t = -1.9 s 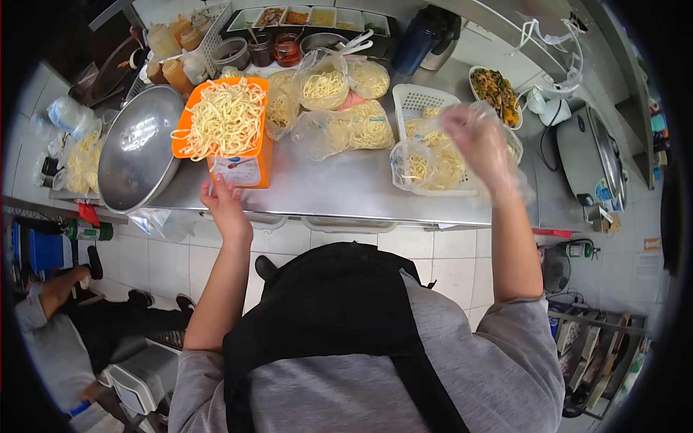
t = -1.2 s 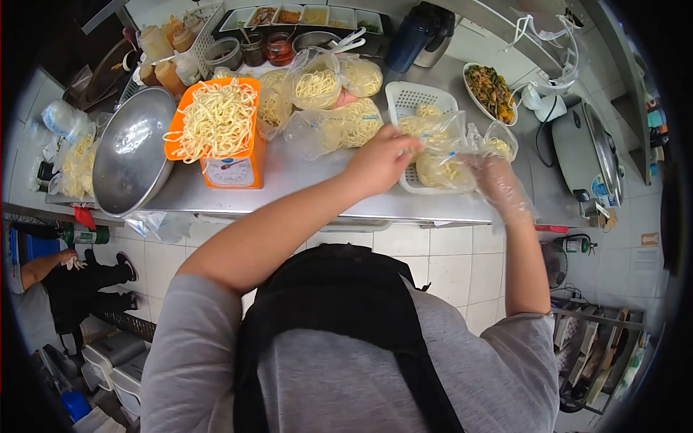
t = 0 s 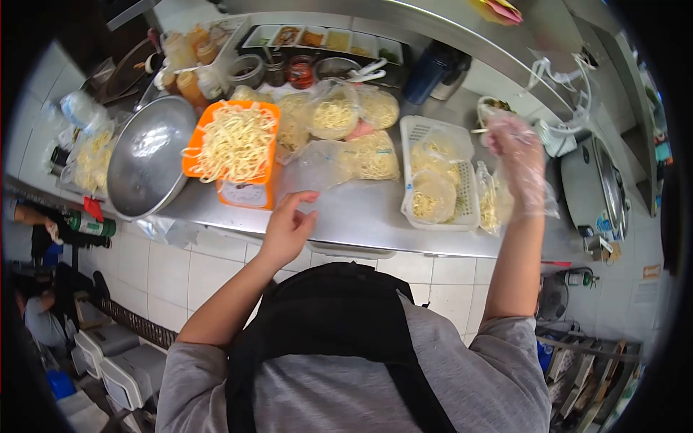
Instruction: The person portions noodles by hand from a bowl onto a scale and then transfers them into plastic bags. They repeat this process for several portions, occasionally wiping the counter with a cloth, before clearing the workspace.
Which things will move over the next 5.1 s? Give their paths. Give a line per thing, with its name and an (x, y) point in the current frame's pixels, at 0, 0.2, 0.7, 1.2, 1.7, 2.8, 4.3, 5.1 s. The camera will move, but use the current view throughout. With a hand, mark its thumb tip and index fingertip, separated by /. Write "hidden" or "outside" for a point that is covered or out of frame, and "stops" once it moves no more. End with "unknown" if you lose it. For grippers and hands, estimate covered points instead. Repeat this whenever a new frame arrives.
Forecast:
clear plastic bag: hidden hidden hidden hidden hidden hidden (116, 214) (167, 279)
left hand: (314, 217)/(314, 198) (247, 208)/(244, 198) (208, 189)/(218, 184) (175, 158)/(176, 139) (176, 213)/(165, 196) (101, 223)/(94, 211) (105, 226)/(110, 213) (132, 303)/(133, 279)
right hand: (493, 122)/(489, 124) (449, 65)/(443, 69) (278, 105)/(285, 92) (465, 192)/(462, 190) (488, 186)/(491, 187) (229, 123)/(227, 116) (122, 229)/(120, 209) (183, 266)/(196, 244)

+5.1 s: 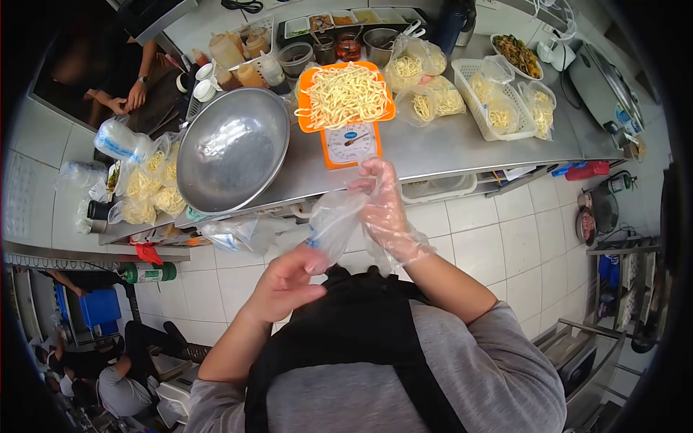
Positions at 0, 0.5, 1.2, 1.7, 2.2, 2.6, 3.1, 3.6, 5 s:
pile of loose noodles: (344, 96) (328, 93) (337, 100) (352, 77) (341, 86) (348, 72) (332, 78) (322, 53) (244, 113)
clear plastic bag: (338, 220) (249, 93) (352, 74) (346, 55) (334, 45) (347, 60) (331, 68) (324, 45) (245, 99)
left hand: (299, 263)/(295, 232) (227, 109)/(230, 108) (319, 78)/(334, 75) (332, 75)/(344, 37) (323, 74)/(324, 25) (340, 66)/(325, 39) (330, 56)/(308, 29) (314, 24)/(292, 9) (220, 95)/(217, 75)
right hand: (348, 204)/(356, 179) (314, 117)/(323, 59) (348, 103)/(340, 81) (350, 49)/(343, 40) (331, 68)/(325, 56) (333, 53)/(343, 44) (355, 54)/(349, 50) (328, 51)/(333, 26) (270, 26)/(260, 7)

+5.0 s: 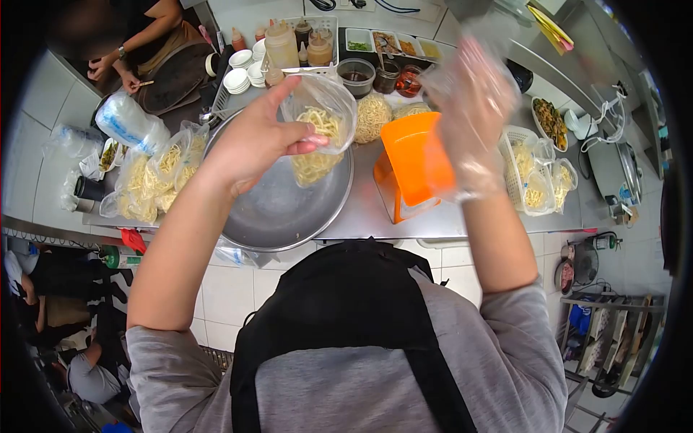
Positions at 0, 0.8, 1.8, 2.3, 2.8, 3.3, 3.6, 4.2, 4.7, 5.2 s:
orange kitchen scale: (412, 168) (412, 168) (412, 168) (412, 168) (412, 168) (420, 175) (420, 197) (622, 105) (593, 55) (565, 46)
large steel bowl: (281, 186) (281, 186) (281, 186) (281, 186) (281, 186) (281, 186) (281, 186) (281, 186) (271, 178) (170, 308)
pile of loose noodles: (316, 146) (448, 249) hidden hidden hidden hidden hidden hidden hidden hidden
clear plastic bag: (318, 128) (426, 228) (554, 186) (554, 186) (554, 186) (554, 186) (554, 186) (554, 186) (554, 186) hidden
left hand: (311, 129)/(298, 89) (437, 142)/(476, 78) (437, 266)/(435, 251) (308, 264)/(310, 255) (160, 194)/(159, 183) (259, 188)/(252, 149) (396, 227)/(397, 202) (452, 174)/(452, 126) (267, 244)/(270, 235) (174, 378)/(173, 362)
right hand: (422, 78)/(420, 46) (470, 214)/(480, 183) (448, 251)/(455, 249) (314, 252)/(310, 245) (405, 224)/(418, 213) (405, 202)/(425, 174) (412, 228)/(426, 206) (626, 129)/(635, 118) (603, 74)/(625, 72) (325, 259)/(315, 247)

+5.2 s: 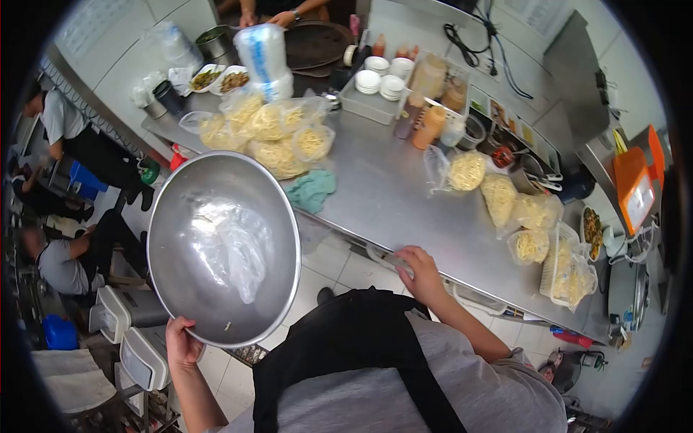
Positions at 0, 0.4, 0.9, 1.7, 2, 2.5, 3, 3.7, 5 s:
large steel bowl: (223, 249) (163, 233) (158, 140) (180, 116) stops
green cloth: (311, 191) (311, 191) (311, 191) (296, 178) (399, 212) (337, 160) (439, 216) (444, 222) (444, 222)
clear bag of noodles: (463, 171) (463, 171) (463, 171) (463, 171) (463, 171) (463, 171) (475, 168) (466, 161) (394, 156)
left hand: (189, 319)/(194, 302) (158, 299)/(160, 291) (153, 180)/(161, 178) (175, 181)/(190, 187) (209, 196)/(218, 198) (315, 203)/(324, 198) (464, 158)/(470, 160) (483, 130)/(499, 130) (391, 124)/(405, 120)
right hand: (400, 270)/(398, 256) (327, 228)/(324, 222) (313, 156)/(317, 148) (307, 192)/(310, 185) (412, 227)/(428, 210) (331, 183)/(329, 169) (439, 217)/(444, 206) (448, 204)/(449, 196) (425, 149)/(433, 141)

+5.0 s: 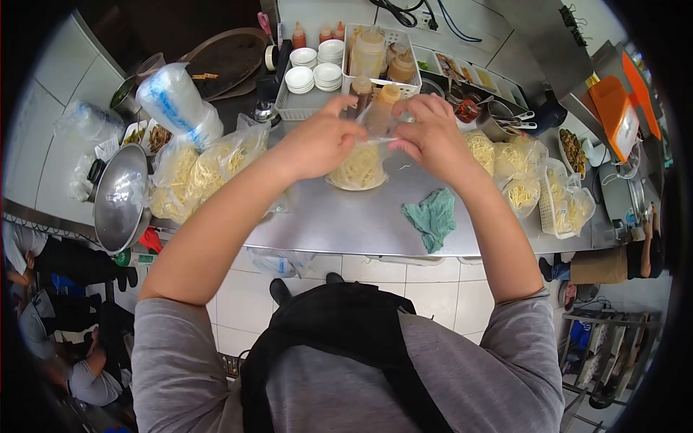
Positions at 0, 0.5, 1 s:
clear bag of noodles: (360, 160) (391, 176) (393, 184)
left hand: (347, 135)/(362, 123) (362, 149)/(361, 149) (386, 163)/(387, 169)
right hand: (396, 149)/(402, 138) (433, 196)/(445, 159) (413, 153)/(401, 162)

